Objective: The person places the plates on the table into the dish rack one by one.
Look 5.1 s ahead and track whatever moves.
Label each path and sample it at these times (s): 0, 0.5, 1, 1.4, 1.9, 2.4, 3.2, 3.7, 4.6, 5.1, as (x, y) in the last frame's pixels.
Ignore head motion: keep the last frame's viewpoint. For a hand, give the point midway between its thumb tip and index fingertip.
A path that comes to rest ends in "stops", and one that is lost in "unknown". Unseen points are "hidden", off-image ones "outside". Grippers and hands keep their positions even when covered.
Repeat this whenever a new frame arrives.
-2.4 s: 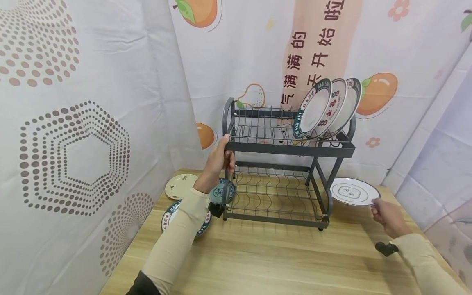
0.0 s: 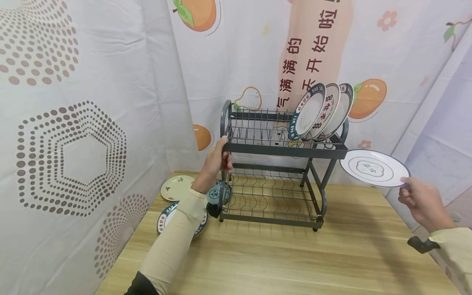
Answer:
white plate with thin dark rim and center emblem: (374, 169) (376, 165) (379, 161) (382, 160) (388, 155) (393, 150) (401, 146) (402, 142) (398, 133) (388, 127)
right hand: (405, 184) (407, 179) (410, 174) (412, 173) (419, 168) (426, 165) (439, 161) (442, 155) (437, 143) (429, 137)

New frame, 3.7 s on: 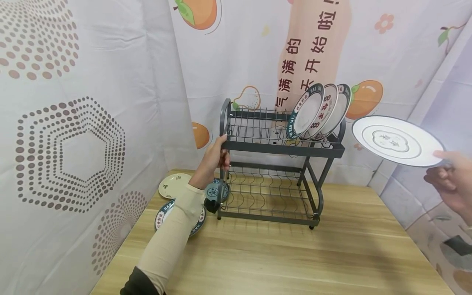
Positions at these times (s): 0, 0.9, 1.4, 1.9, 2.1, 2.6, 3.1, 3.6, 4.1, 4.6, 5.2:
white plate with thin dark rim and center emblem: (398, 142) (394, 133) (384, 127) (370, 123) (365, 121) (351, 117) (338, 114) (328, 109) (321, 104) (313, 101) (301, 104)
right hand: (435, 155) (431, 143) (423, 137) unknown

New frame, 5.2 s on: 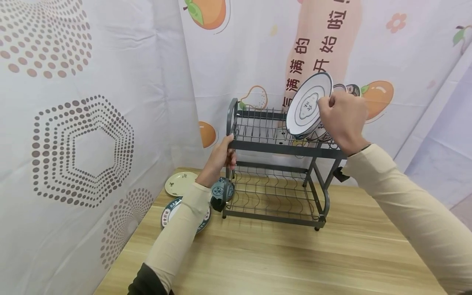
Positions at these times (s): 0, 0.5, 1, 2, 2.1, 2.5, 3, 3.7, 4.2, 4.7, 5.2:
white plate with thin dark rim and center emblem: (309, 104) (299, 109) stops
left hand: (229, 145) (229, 146) (229, 146) (229, 145) (229, 145) (229, 146) (230, 146) (221, 151) (199, 169) (176, 192) (166, 206)
right hand: (332, 104) (317, 108) (317, 113) (341, 122) (347, 125) (365, 144) (354, 154) stops

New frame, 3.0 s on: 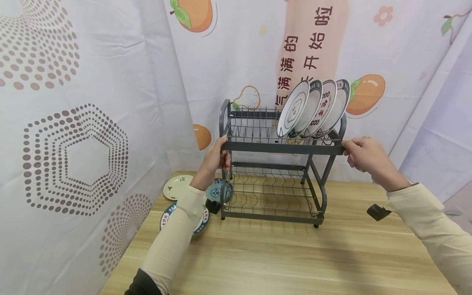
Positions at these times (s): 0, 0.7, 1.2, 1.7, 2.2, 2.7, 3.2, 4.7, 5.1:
left hand: (222, 147) (214, 152) (194, 172) (172, 196) (163, 210) (159, 219) (157, 227) (158, 229) (154, 226)

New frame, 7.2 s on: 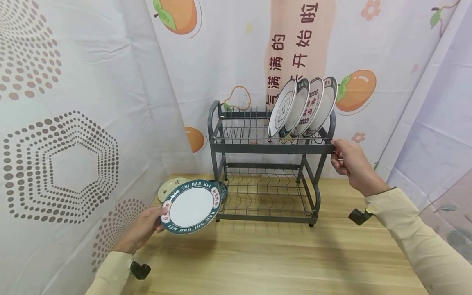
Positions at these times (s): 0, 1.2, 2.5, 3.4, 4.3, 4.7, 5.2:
white plate with teal lettered rim: (191, 206) (212, 209) (233, 212) (250, 215) (261, 212) (270, 204) (274, 203)
left hand: (165, 215) (186, 213) (206, 215) (222, 216) (225, 212) (207, 172) (207, 149)
right hand: (335, 147) (335, 148) (336, 163) (284, 217) (287, 213) (297, 208) (301, 207)

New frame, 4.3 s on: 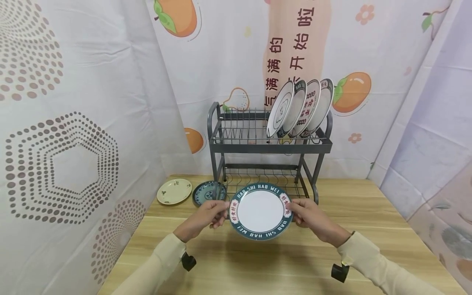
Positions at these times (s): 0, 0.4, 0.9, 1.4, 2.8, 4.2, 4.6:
white plate with teal lettered rim: (260, 211) (270, 203) (273, 203) (275, 199) (277, 183) (280, 132) (278, 122)
left hand: (225, 211) (207, 172) (207, 149) stops
right hand: (286, 212) (296, 207) (300, 205) (303, 201) (308, 181) (313, 131) (311, 119)

